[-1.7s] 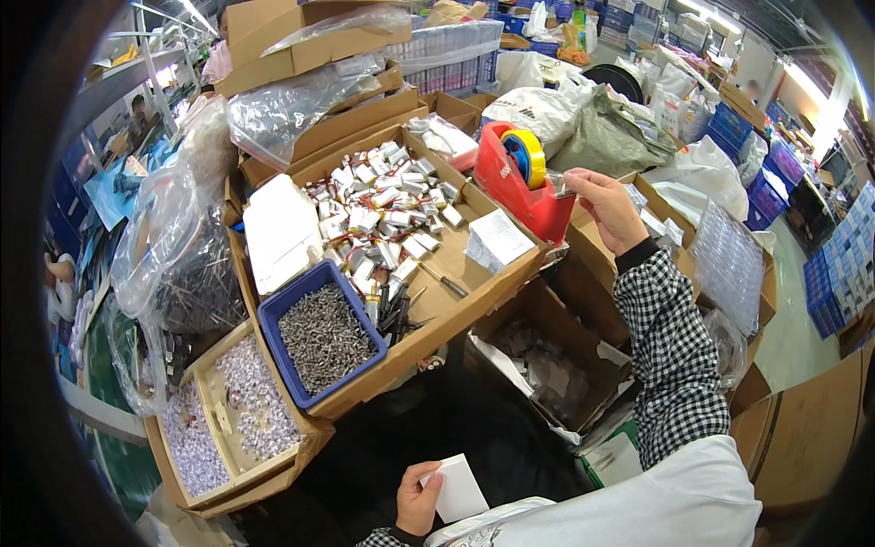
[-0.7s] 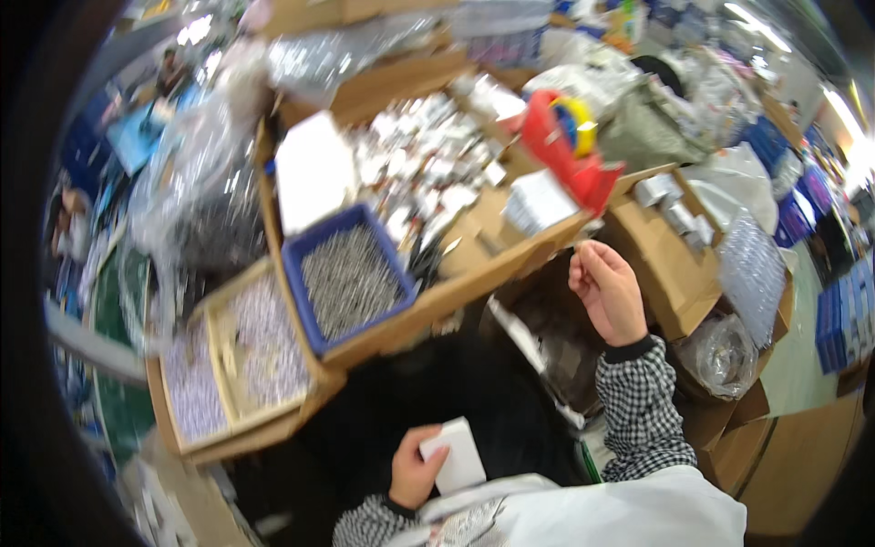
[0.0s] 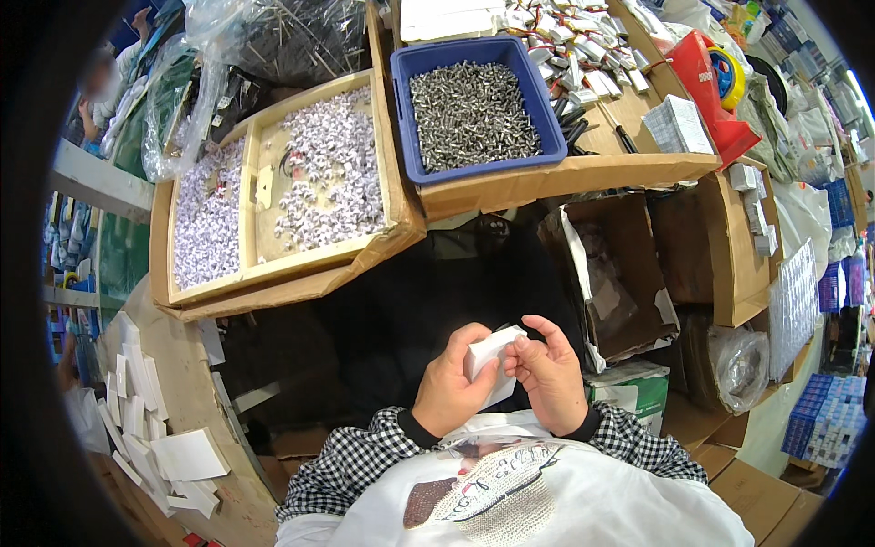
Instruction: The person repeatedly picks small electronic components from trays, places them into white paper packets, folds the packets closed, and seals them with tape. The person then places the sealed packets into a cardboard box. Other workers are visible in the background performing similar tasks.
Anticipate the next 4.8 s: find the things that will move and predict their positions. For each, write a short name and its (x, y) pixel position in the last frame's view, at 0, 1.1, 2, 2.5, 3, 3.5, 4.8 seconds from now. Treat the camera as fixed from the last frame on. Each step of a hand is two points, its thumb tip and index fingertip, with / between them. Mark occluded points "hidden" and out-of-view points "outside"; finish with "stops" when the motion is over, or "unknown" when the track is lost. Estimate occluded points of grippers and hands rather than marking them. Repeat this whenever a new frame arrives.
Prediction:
small white paper box: (494, 362) (466, 364) hidden hidden hidden hidden hidden
left hand: (494, 364)/(490, 330) (464, 358)/(460, 332) unknown
right hand: (522, 340)/(523, 319) (485, 360)/(475, 341) (442, 342)/(436, 343) (426, 342)/(423, 342) (408, 341)/(408, 341) (409, 335)/(411, 334) (467, 378)/(431, 367)

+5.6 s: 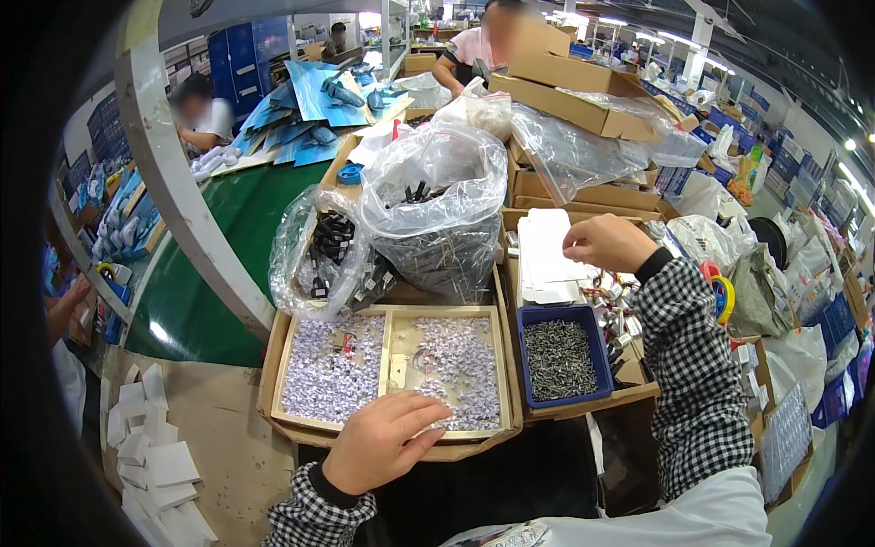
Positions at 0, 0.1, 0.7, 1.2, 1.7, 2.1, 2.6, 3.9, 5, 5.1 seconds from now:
small white paper box: (548, 249) (548, 249) (548, 249) (548, 249) (548, 249) (548, 249) (548, 249) (549, 251) (525, 479) (523, 480)
bunch of black components: hidden hidden hidden hidden hidden (310, 213) (616, 302) hidden (633, 362) (633, 362)
left hand: (439, 434)/(444, 414) (443, 435)/(446, 417) (436, 427)/(435, 419) (412, 433)/(410, 436) (430, 432)/(431, 419) (434, 430)/(433, 421) (422, 423)/(426, 415) (521, 494)/(528, 487) (540, 528)/(518, 438) (539, 527)/(514, 439)
right hand: (571, 254)/(571, 252) (574, 258)/(573, 256) (325, 252)/(332, 248) (322, 235)/(328, 236) (328, 225)/(331, 225) (315, 225)/(311, 220) (602, 310)/(603, 296) (563, 263)/(579, 273) (557, 463)/(547, 443) (568, 460)/(558, 436)

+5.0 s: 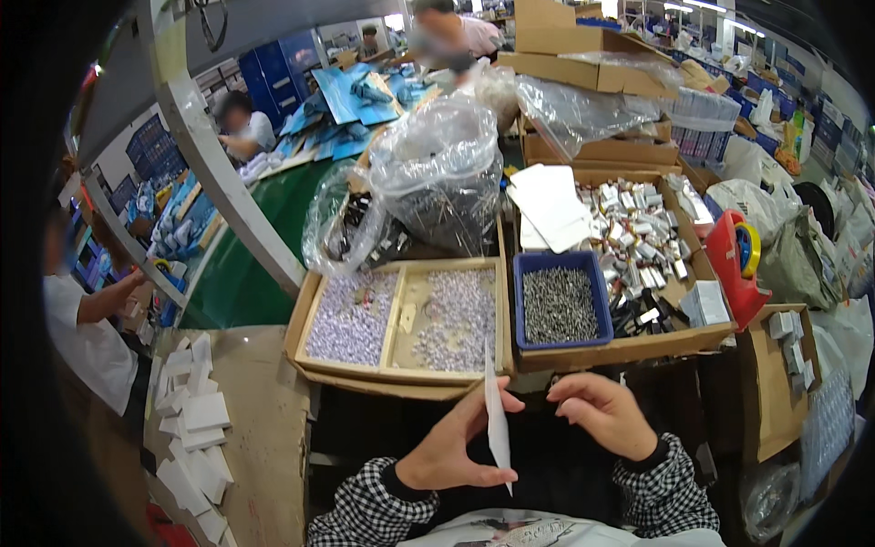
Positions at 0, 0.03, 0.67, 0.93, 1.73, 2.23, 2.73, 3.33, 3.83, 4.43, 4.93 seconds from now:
small white paper box: (496, 417) (496, 419) (527, 441) (557, 436) (557, 450) (539, 462) (542, 466) (553, 464) (547, 469) (551, 477) (554, 434)
left hand: (515, 482)/(508, 383) (516, 481)/(506, 384) (520, 468)/(507, 413) (556, 471)/(539, 416) (542, 466)/(536, 426) (531, 470)/(527, 427) (531, 463)/(532, 449) (539, 450)/(544, 445) (538, 443)/(544, 433) (557, 451)/(557, 437) (566, 459)/(542, 408)
right hand: (550, 416)/(545, 394) (560, 412)/(554, 386) (546, 446)/(535, 410) (572, 442)/(566, 410) (579, 451)/(577, 418) (568, 463)/(565, 433) (564, 461)/(561, 447) (578, 443)/(576, 428) (571, 443)/(567, 432) (571, 455)/(563, 442) (563, 427)/(561, 413)

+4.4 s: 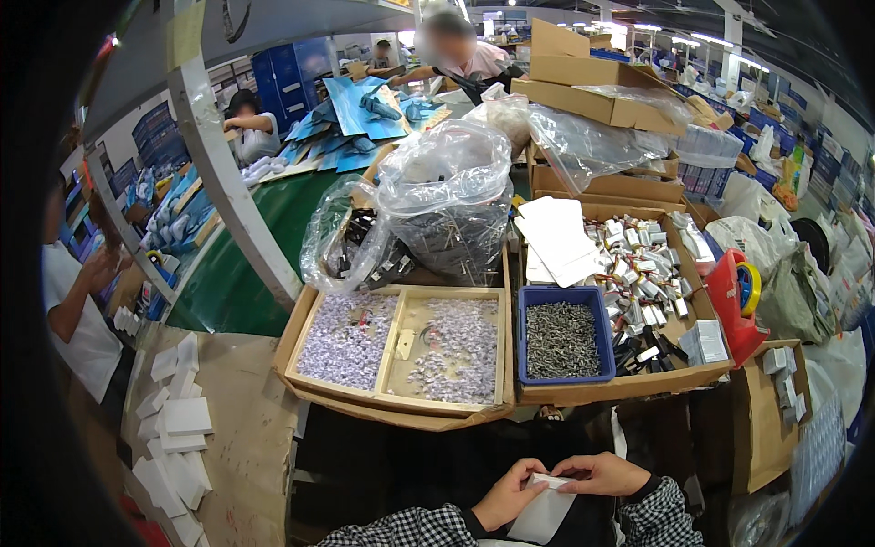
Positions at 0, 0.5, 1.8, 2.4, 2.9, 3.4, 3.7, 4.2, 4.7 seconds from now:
small white paper box: (543, 509) (548, 469) (530, 501) (518, 505) stops
left hand: (548, 483)/(548, 468) (558, 491)/(536, 441) (530, 476)/(533, 456) (510, 491)/(513, 473) (511, 492)/(517, 479) (506, 486)/(509, 476) stops
right hand: (564, 488)/(555, 474) (557, 460)/(556, 446) (548, 478)/(544, 458) (539, 490)/(536, 475) (538, 494)/(536, 479) (569, 475)/(569, 465) (769, 330)/(761, 333) (767, 311)/(761, 318) (771, 335)/(763, 339)

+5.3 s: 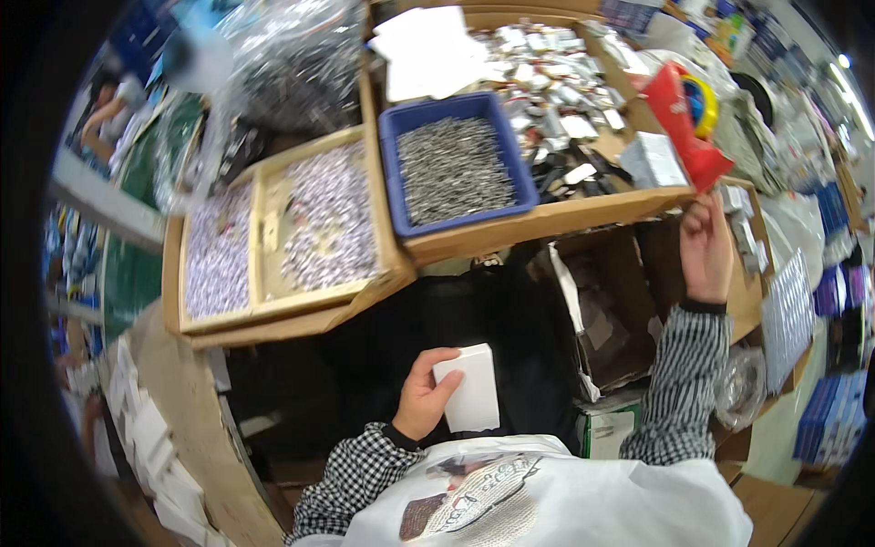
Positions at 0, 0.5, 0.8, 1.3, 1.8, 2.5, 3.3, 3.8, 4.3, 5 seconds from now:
small white paper box: (469, 388) (468, 396) (466, 397) (465, 393) (467, 393) (463, 375) (489, 386) (504, 382) (493, 365) (483, 362)
small clear plastic bag: hidden hidden hidden hidden hidden hidden hidden (665, 156) (665, 163) (577, 99)
piece of clear tape: (700, 198) (500, 356) (493, 360) (483, 367) hidden hidden hidden hidden hidden hidden
left hand: (460, 378)/(457, 356) (469, 395)/(471, 366) (468, 394)/(474, 369) (466, 388)/(465, 350) (462, 396)/(472, 358) (457, 371)/(429, 317) (483, 389)/(473, 327) (498, 423)/(499, 353) (483, 387)/(494, 349) (472, 380)/(485, 348)
right hand: (715, 200)/(708, 198) (516, 350)/(507, 351) (510, 353)/(501, 352) (490, 368)/(493, 344) (478, 369)/(484, 349) (473, 390)/(475, 346) (501, 397)/(495, 340) (633, 232)/(619, 218) (674, 155)/(674, 140) (585, 88)/(567, 65)

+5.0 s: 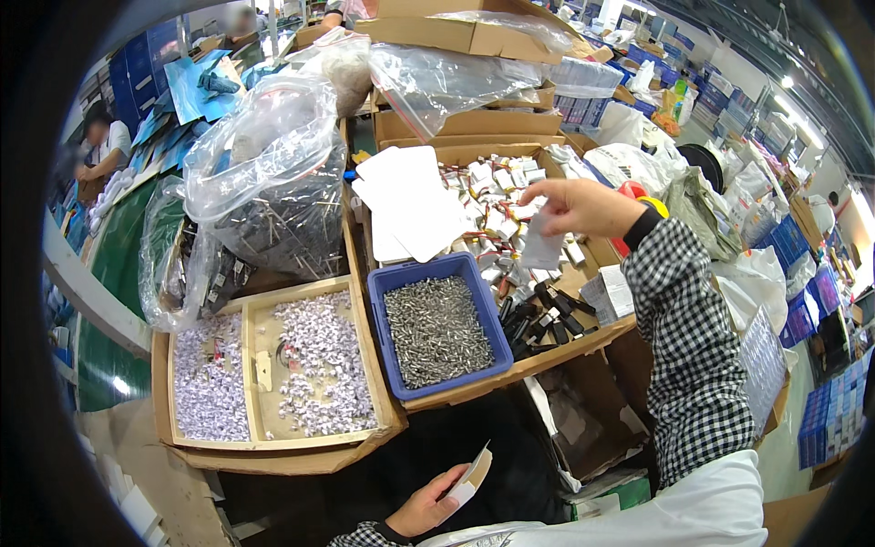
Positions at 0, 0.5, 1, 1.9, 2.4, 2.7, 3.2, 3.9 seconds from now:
small white paper box: (469, 479) (461, 480) (455, 491) (448, 499) (461, 502) (458, 496) (439, 495) (448, 497)
small clear plastic bag: (543, 241) (528, 214) (540, 168) (457, 477) (462, 486) (452, 486) hidden hidden
left hand: (461, 496)/(468, 466) (453, 495)/(462, 465) (431, 501)/(465, 477) (402, 498)/(474, 484) (422, 502)/(484, 488) (418, 499)/(480, 486) (395, 501)/(461, 480) (411, 502)/(469, 484)
right hand: (550, 229)/(533, 205) (520, 213)/(538, 198) (548, 164)/(554, 147) (480, 460)/(477, 451) (485, 479)/(471, 462) (486, 487)/(476, 470) (559, 323)/(553, 313) (550, 323)/(540, 309)

